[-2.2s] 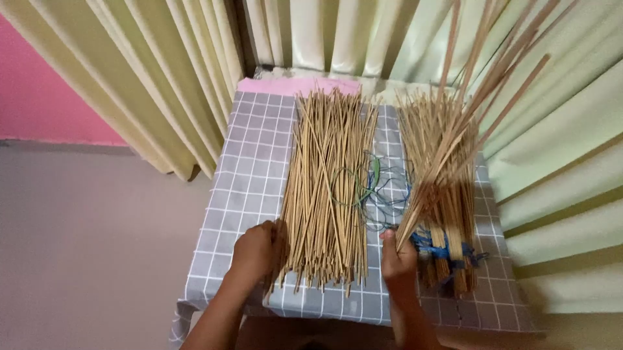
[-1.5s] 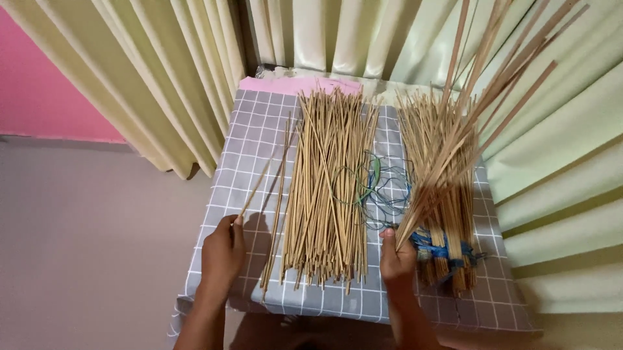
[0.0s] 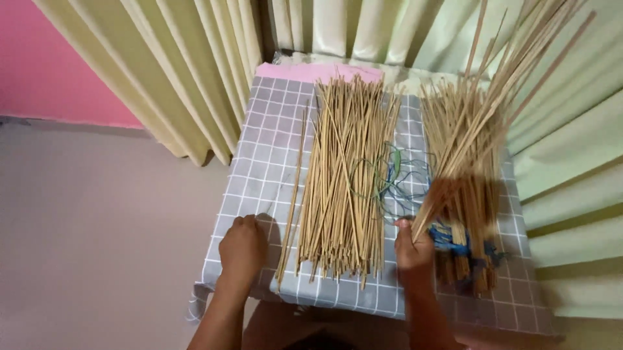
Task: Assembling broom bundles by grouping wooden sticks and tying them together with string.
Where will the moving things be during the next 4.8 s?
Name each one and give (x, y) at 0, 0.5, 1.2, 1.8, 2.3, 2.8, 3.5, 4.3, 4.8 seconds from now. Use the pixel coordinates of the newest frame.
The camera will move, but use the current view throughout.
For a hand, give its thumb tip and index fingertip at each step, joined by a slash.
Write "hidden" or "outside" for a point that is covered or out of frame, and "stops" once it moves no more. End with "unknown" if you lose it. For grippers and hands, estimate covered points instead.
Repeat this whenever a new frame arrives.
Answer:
untied bundle of wooden sticks: (475, 126) (463, 148) (475, 137) (484, 138) (448, 131) (521, 160) (558, 154) (479, 146) (485, 141)
thin wooden stick: (294, 196) (294, 196) (295, 191) (288, 177) hidden hidden hidden hidden hidden
thin wooden stick: hidden hidden hidden hidden hidden hidden hidden (324, 181) (299, 182)
left hand: (251, 232)/(254, 235) (361, 264)/(363, 267) (285, 234)/(280, 226) (269, 221)/(264, 222) (291, 226)/(293, 217) (332, 228)/(339, 229) (347, 211)/(346, 210) (315, 211)/(308, 213) (281, 226)/(278, 240)
right hand: (406, 223)/(392, 230) (374, 228)/(365, 237) (409, 221)/(396, 225) (408, 224)/(394, 227) (397, 226)/(384, 224) (396, 220)/(382, 225) (445, 206)/(433, 227) (404, 233)/(392, 243) (403, 233)/(393, 244)

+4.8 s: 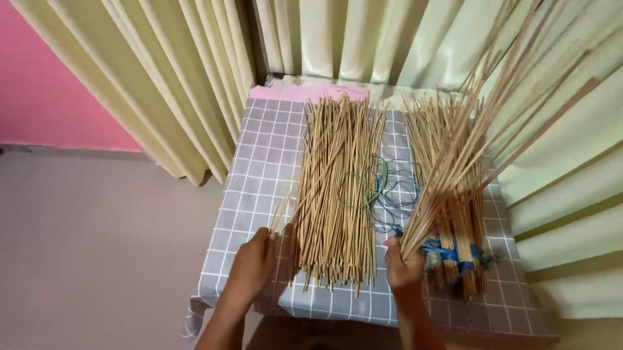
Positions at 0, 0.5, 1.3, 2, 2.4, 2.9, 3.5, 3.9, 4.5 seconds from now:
untied bundle of wooden sticks: (462, 151) (456, 143) (485, 160) (467, 156) (503, 146) (544, 196) (455, 150) (457, 156) (456, 163)
thin wooden stick: (290, 194) (327, 183) (397, 167) (386, 131) (407, 130) hidden hidden hidden hidden
left hand: (273, 237)/(271, 251) (301, 230)/(314, 226) (346, 247)/(359, 233) (347, 244)/(347, 261) (327, 243)/(336, 226) (313, 231)/(317, 219) (293, 216)/(292, 231) (275, 226)/(277, 236) (298, 225)/(297, 232)
right hand: (392, 241)/(383, 252) (361, 217)/(359, 203) (362, 217)/(365, 207) (369, 219)/(353, 224) (394, 224)/(384, 219) (462, 209)/(461, 217) (388, 240)/(390, 264) (390, 240)/(390, 258) (388, 244)/(386, 262)

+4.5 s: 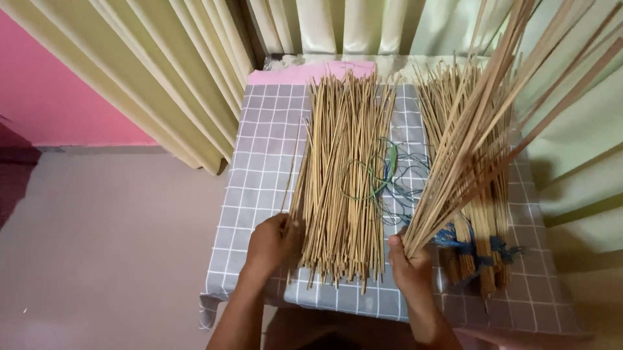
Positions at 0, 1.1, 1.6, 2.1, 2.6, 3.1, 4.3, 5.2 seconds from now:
untied bundle of wooden sticks: (470, 146) (472, 133) (454, 128) (456, 130) (520, 110) (560, 138) (471, 128) (518, 144)
few thin wooden sticks: (301, 180) (329, 151) (384, 180) hidden hidden hidden hidden hidden
thin wooden stick: (289, 180) (289, 180) (289, 180) (289, 180) (289, 180) (289, 180) (298, 200) hidden
left hand: (295, 222)/(296, 229) (302, 224)/(305, 215) (335, 230)/(344, 222) (343, 247)/(357, 241) (327, 240)/(346, 239) (319, 245)/(324, 229) (287, 234)/(296, 230) (313, 246)/(305, 235)
right hand: (393, 238)/(392, 257) (378, 230)/(375, 229) (362, 217)/(357, 213) (353, 217)/(354, 211) (364, 216)/(365, 235) (411, 231)/(428, 242) (385, 233)/(382, 233) (409, 229)/(411, 228)

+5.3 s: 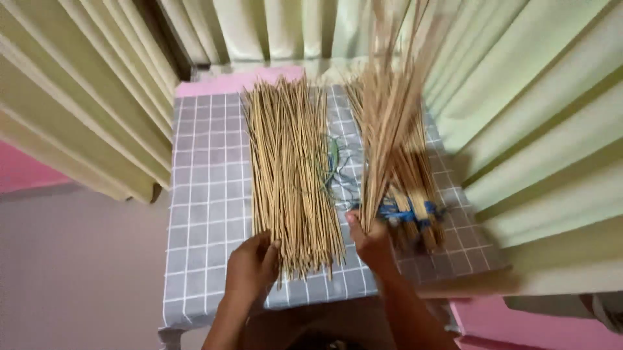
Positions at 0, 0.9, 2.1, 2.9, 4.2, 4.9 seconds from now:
untied bundle of wooden sticks: (389, 117) (425, 120) (163, 178) (139, 174) (128, 242) (288, 157)
left hand: (277, 238)/(270, 237) (295, 254)/(300, 238) (278, 196)/(281, 204) (249, 195)/(263, 217) (254, 227)/(250, 250) (326, 253)/(312, 270)
right hand: (352, 214)/(347, 217) (333, 219)/(327, 206) (301, 244)/(296, 221) (298, 250)/(289, 230) (352, 220)/(327, 208) (300, 293)/(299, 307)

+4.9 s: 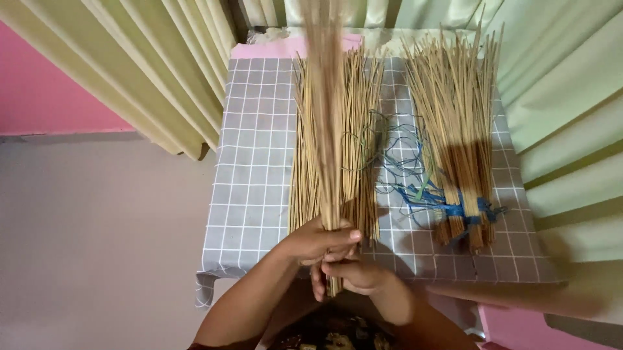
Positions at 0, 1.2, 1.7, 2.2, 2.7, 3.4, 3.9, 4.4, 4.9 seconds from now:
untied bundle of wooden sticks: (328, 131) (437, 108) (435, 111) (411, 100) (404, 101) (465, 96) (459, 98) (457, 93) (455, 100)
thin wooden stick: hidden (288, 163) (265, 166) (362, 150) hidden hidden hidden hidden hidden
left hand: (356, 235)/(338, 249) (288, 198)/(283, 194) (265, 197)/(269, 198) (350, 224)/(357, 216) (364, 221)/(371, 217) (301, 191)/(303, 184) (301, 157)/(293, 181) (305, 166)/(294, 179) (288, 165)/(285, 170)
right hand: (323, 269)/(321, 282) (396, 194)/(393, 215) (395, 195)/(394, 215) (356, 226)/(350, 233) (349, 234)/(358, 239) (395, 204)/(393, 217) (393, 206)/(397, 226) (393, 206)/(394, 219) (392, 206)/(394, 228)

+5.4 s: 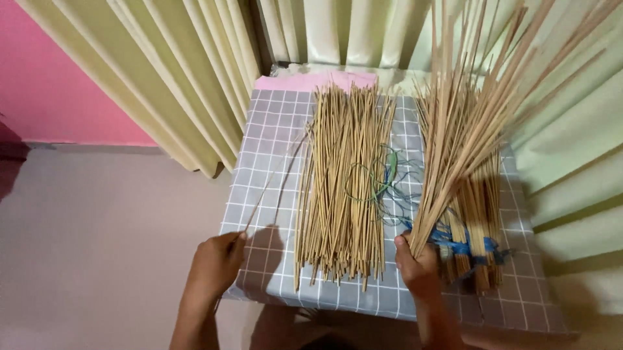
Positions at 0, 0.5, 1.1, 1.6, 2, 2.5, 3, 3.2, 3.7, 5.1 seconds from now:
untied bundle of wooden sticks: (462, 141) (413, 105) (384, 129) (375, 128) (360, 130) (213, 144) (210, 162) (197, 200) (254, 155) (403, 137)
thin wooden stick: (263, 194) (324, 156) hidden hidden hidden hidden hidden hidden hidden hidden
left hand: (243, 237)/(233, 261) (300, 209)/(314, 215) (356, 212)/(364, 205) (358, 217)/(355, 211) (354, 235)/(351, 213) (308, 203)/(308, 218) (303, 217)/(301, 235) (287, 219)/(287, 248) (338, 221)/(341, 241) (323, 239)/(328, 240)
right hand: (398, 240)/(399, 257) (363, 230)/(359, 234) (350, 240)/(352, 250) (348, 237)/(350, 255) (340, 248)/(335, 255) (327, 260)/(330, 262) (317, 266)/(324, 267) (337, 270)/(338, 244) (317, 282)/(316, 248) (366, 237)/(358, 242)

